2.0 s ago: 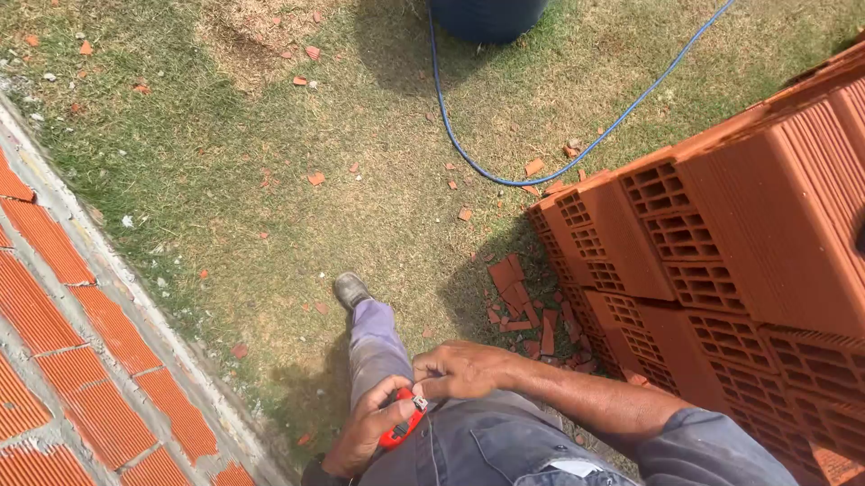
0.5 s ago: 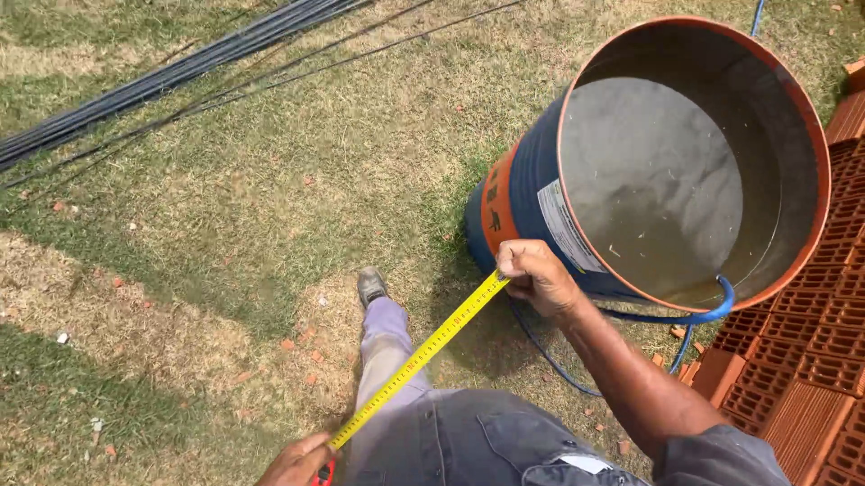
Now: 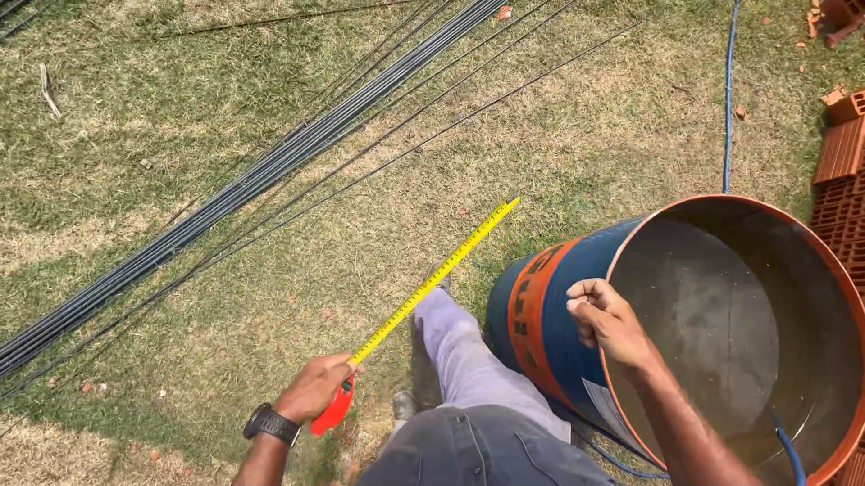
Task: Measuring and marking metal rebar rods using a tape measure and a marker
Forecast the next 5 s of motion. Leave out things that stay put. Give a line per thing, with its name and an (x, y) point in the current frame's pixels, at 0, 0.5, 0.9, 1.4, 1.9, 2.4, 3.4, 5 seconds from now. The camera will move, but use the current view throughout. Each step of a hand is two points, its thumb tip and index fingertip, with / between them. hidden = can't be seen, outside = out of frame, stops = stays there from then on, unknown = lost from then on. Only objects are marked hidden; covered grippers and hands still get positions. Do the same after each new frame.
red tape measure with yellow blade: (334, 405) (311, 255) (343, 110) outside outside outside outside outside
left hand: (349, 362)/(365, 373) (322, 230)/(329, 241) (352, 93)/(355, 105) outside outside outside outside outside
right hand: (573, 305)/(573, 296) (567, 113)/(562, 120) (576, 53)/(592, 58) outside/(587, 8) outside outside outside outside

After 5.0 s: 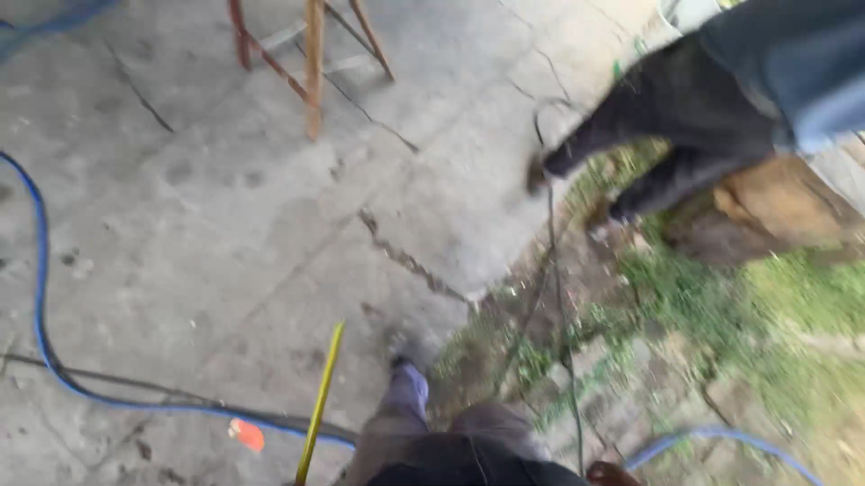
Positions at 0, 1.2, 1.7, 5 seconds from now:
red tape measure with yellow blade: (303, 475) hidden outside hidden
right hand: (579, 465)/(575, 458) (539, 87)/(535, 93) outside outside

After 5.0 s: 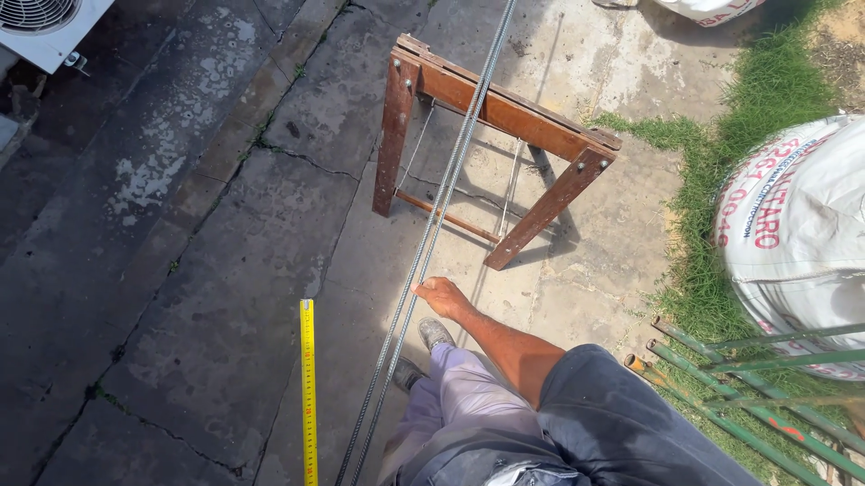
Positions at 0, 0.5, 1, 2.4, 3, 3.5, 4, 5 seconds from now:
red tape measure with yellow blade: hidden (349, 470) (433, 450) (660, 141) (620, 107) (634, 55) outside outside
pair of steel rebar rods: (432, 229) (432, 229) (432, 229) (432, 229) (432, 229) (432, 229) (432, 229) outside
right hand: (414, 287)/(423, 298) (385, 382)/(392, 384) (467, 376)/(466, 388) (766, 92)/(756, 101) (767, 19)/(763, 29) outside outside outside

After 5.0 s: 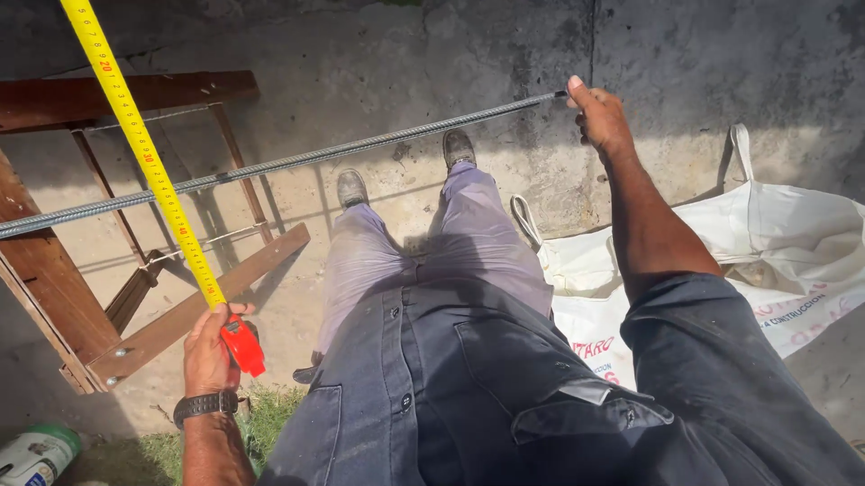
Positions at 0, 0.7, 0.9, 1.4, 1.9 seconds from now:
red tape measure with yellow blade: (243, 346) (364, 354) (372, 354) (370, 353) (359, 339)
pair of steel rebar rods: (284, 163) (314, 140) (310, 141) (305, 153) (325, 154)
left hand: (221, 306)/(241, 313) (333, 323)/(353, 319) (342, 325)/(363, 324) (338, 322)/(357, 320) (336, 306)/(348, 307)
right hand: (572, 78)/(570, 109) (543, 75)/(540, 103) (537, 74)/(534, 101) (522, 84)/(544, 107) (538, 59)/(543, 103)

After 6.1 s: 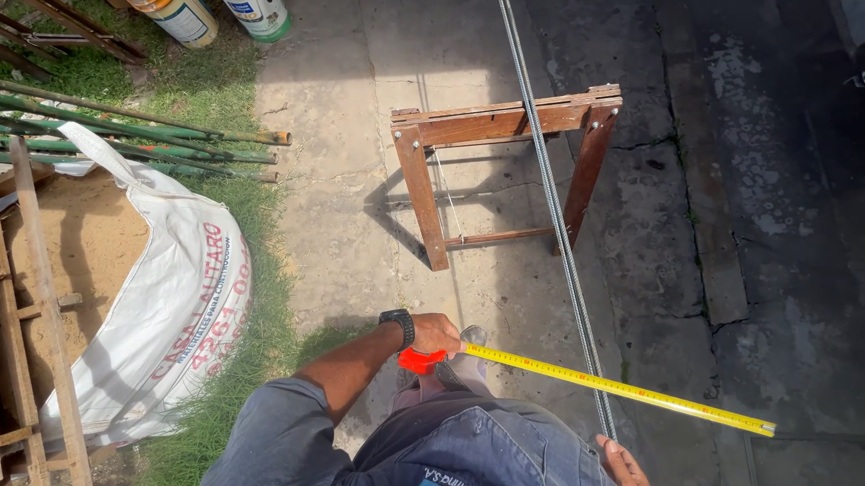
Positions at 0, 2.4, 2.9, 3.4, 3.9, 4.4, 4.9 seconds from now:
red tape measure with yellow blade: (422, 359) (394, 339) (400, 345) (398, 354) (402, 359) (412, 360) (416, 363)
pair of steel rebar rods: (554, 209) (534, 136) (539, 139) (545, 143) stops
left hand: (465, 347)/(451, 360) (439, 329)/(423, 337) (442, 336)/(434, 339) (441, 341)/(423, 349) (446, 345)/(427, 351) (456, 351)/(435, 354) (460, 352)/(441, 356)
right hand: (611, 438)/(593, 437) (649, 349)/(636, 347) unknown

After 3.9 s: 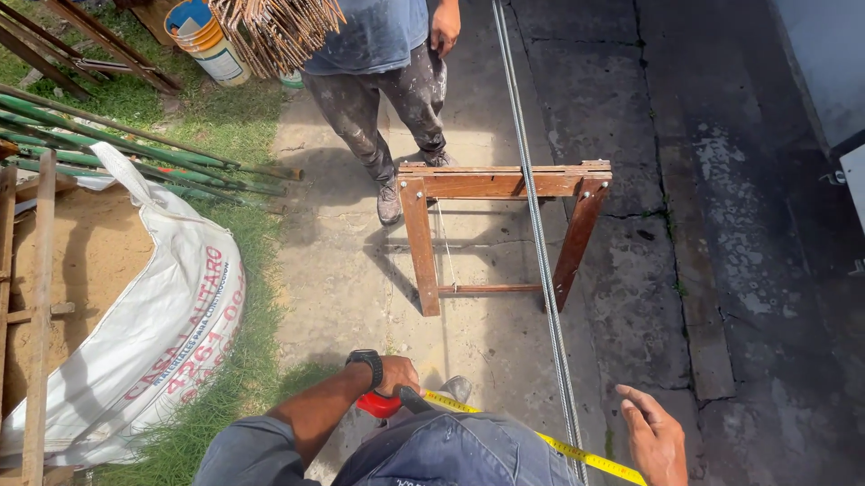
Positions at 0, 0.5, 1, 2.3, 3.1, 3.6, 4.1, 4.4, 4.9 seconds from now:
red tape measure with yellow blade: (380, 404) (390, 405) (393, 409) (401, 405) (384, 393) (413, 348) (493, 319) (520, 302) (530, 287)
left hand: (425, 394)/(406, 398) (435, 401)/(414, 402) (438, 402)/(419, 405) (445, 399)/(419, 396) (420, 384)/(412, 396) (433, 356)/(426, 365) (500, 330)/(485, 322) (532, 315)/(527, 307) (544, 303)/(541, 294)
right hand: (630, 401)/(617, 392) (592, 436)/(589, 430) (567, 416)/(550, 401) (593, 436)/(590, 415) (554, 444)/(545, 443) (564, 472)/(558, 481) (567, 479)/(555, 480) (563, 461)/(550, 460) outside

